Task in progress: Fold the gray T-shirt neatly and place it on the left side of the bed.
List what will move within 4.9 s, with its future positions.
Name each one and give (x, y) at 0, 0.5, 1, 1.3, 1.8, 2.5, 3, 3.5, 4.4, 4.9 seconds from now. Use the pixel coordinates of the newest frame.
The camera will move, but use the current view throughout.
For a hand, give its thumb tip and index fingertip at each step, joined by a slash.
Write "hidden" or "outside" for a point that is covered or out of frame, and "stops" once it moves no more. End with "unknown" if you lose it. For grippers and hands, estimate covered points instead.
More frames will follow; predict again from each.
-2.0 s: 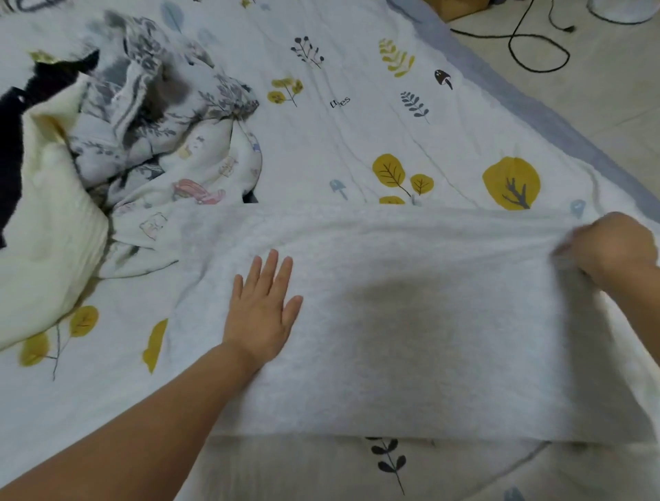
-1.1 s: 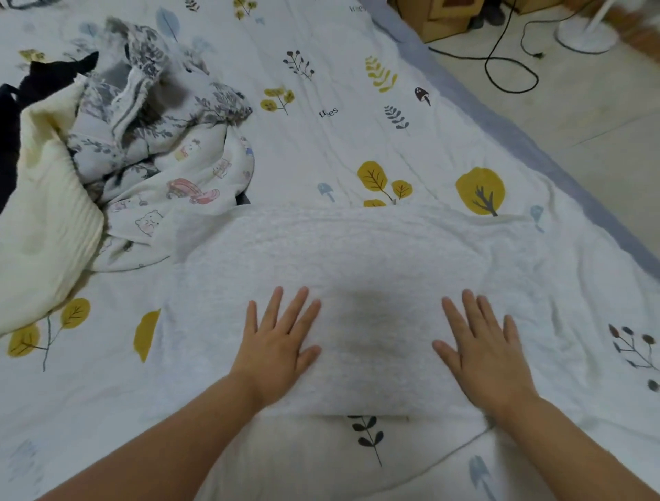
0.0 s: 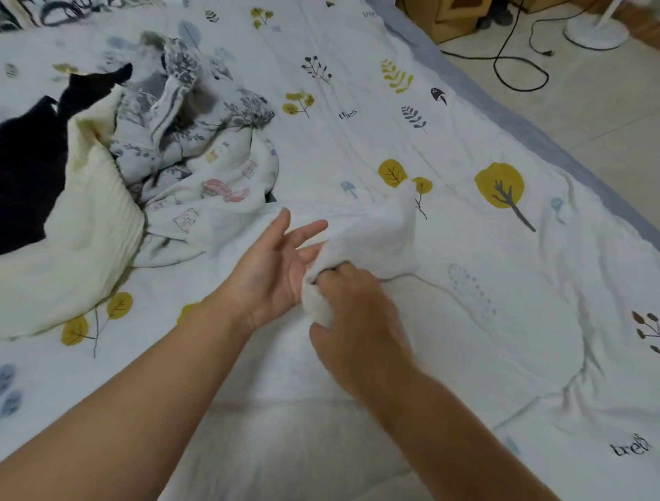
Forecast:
light gray T-shirt: (309, 315) (297, 303) (306, 306) (316, 307) (296, 305) (291, 306) (295, 328) (316, 378) (312, 383) (309, 378)
left hand: (290, 213)/(330, 228) (280, 313)/(256, 269) (216, 273)/(231, 285) (282, 249)/(253, 249) (216, 253)/(204, 257) (204, 341)/(166, 326) (219, 385)/(192, 349) (237, 379)/(195, 356) (283, 332)/(275, 294) (264, 472)/(267, 424)
right hand: (319, 324)/(306, 295) (310, 309)/(312, 279) (323, 254)/(318, 222) (360, 261)/(378, 248) (344, 267)/(361, 245) (345, 314)/(366, 295) (352, 368)/(363, 319) (370, 353)/(394, 316) (305, 328)/(311, 280) (425, 438)/(372, 382)

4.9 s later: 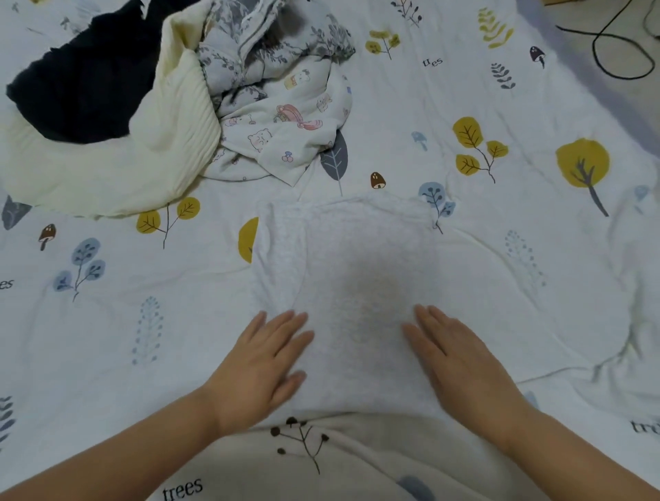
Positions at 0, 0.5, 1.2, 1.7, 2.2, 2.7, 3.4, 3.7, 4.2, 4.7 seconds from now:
light gray T-shirt: (349, 308) (349, 311) (360, 235) (351, 235) (352, 235) (336, 246) outside outside outside outside
left hand: (306, 368)/(309, 334) (271, 414)/(313, 347) (289, 176)/(273, 147) (334, 229)/(319, 196) (309, 219)/(281, 231) (295, 234)/(279, 224) outside outside outside outside
right hand: (448, 380)/(411, 320) (445, 420)/(417, 371) (444, 195)/(460, 177) (377, 233)/(395, 200) (402, 228)/(426, 230) (395, 227)/(402, 216) (50, 275)/(55, 266) outside outside outside

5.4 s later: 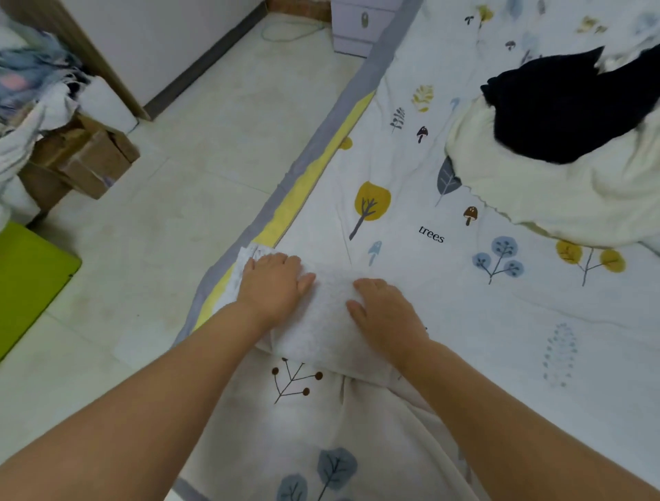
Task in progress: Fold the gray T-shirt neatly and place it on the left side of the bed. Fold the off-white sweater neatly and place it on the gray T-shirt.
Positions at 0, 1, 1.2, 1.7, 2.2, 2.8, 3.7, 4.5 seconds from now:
light gray T-shirt: (328, 315) (354, 304) stops
off-white lace-up sweater: (567, 194) (567, 194) (567, 194) (569, 195) (639, 166) outside hidden hidden
left hand: (308, 270)/(295, 270) (620, 188)/(626, 199) (634, 189)/(615, 198) (594, 250)/(583, 200) (648, 141)/(635, 158) unknown
right hand: (348, 296)/(354, 278) outside outside outside outside unknown

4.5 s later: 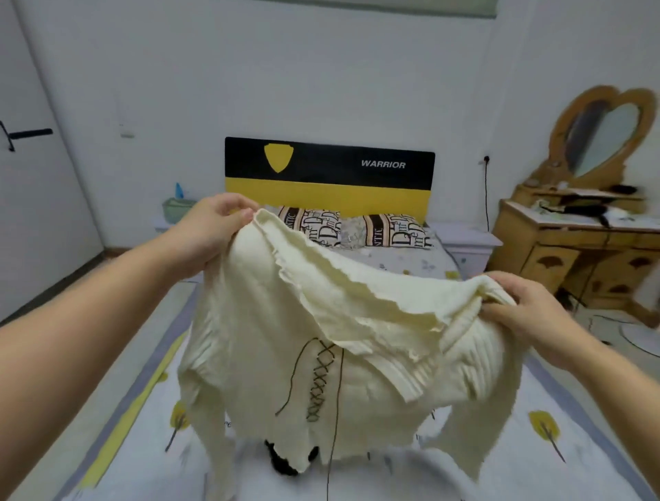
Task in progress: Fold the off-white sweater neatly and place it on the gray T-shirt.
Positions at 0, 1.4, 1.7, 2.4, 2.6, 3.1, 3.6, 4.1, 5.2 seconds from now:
off-white lace-up sweater: (345, 356) hidden (597, 478) (448, 447) (438, 451) (432, 473) (429, 468) (430, 471) (430, 476)

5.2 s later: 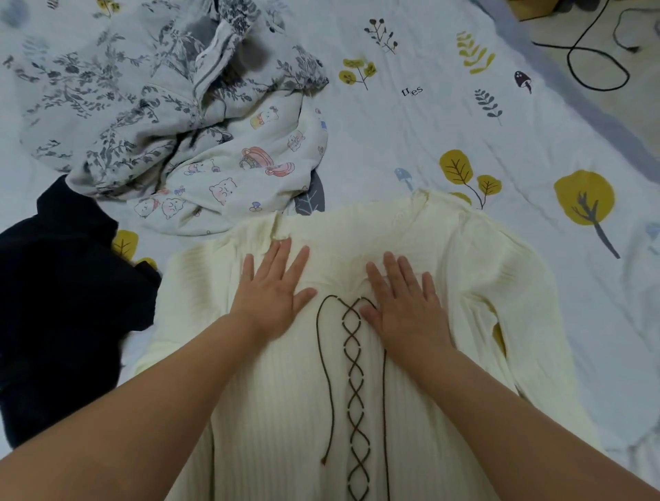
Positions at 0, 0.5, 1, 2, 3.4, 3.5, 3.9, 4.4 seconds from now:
off-white lace-up sweater: (356, 362) (361, 396) (360, 411) (359, 411) (360, 396) (360, 396) (356, 381) (398, 395)
left hand: (317, 285)/(299, 243) (329, 350)/(331, 341) (341, 362)/(327, 355) (309, 369)/(312, 381) (341, 357)/(327, 329) (351, 348)/(343, 335) (453, 325)/(453, 309) (571, 266)/(572, 300)
right hand: (365, 301)/(373, 257) (388, 380)/(397, 399) (397, 296)/(402, 287) (467, 301)/(467, 321) (435, 352)/(434, 332) (493, 333)/(489, 307) (548, 351)/(553, 363) (523, 313)/(528, 321)

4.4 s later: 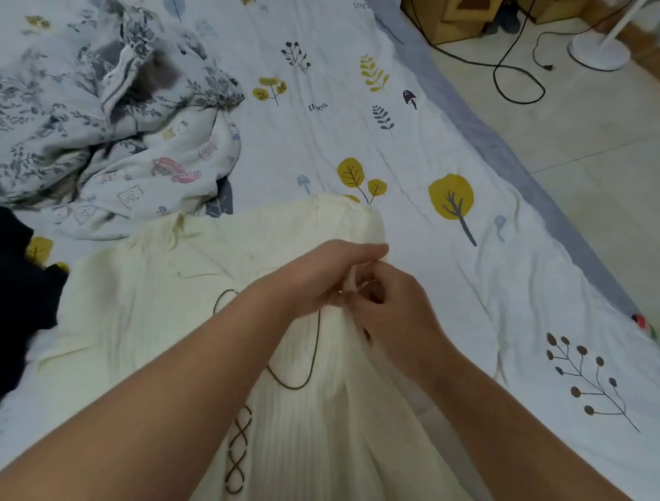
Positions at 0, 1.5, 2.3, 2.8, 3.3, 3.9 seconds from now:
off-white lace-up sweater: (253, 362) (246, 374) (242, 378) stops
left hand: (386, 248)/(383, 274) (252, 325)/(252, 322) (273, 361)/(271, 339) (201, 401)/(217, 393) (146, 467)/(192, 432) (155, 466)/(137, 459)
right hand: (345, 287)/(342, 292) (345, 282)/(342, 261) (311, 254)/(305, 257) (339, 251)/(341, 250) (337, 253)/(340, 259) (345, 274)/(366, 246)

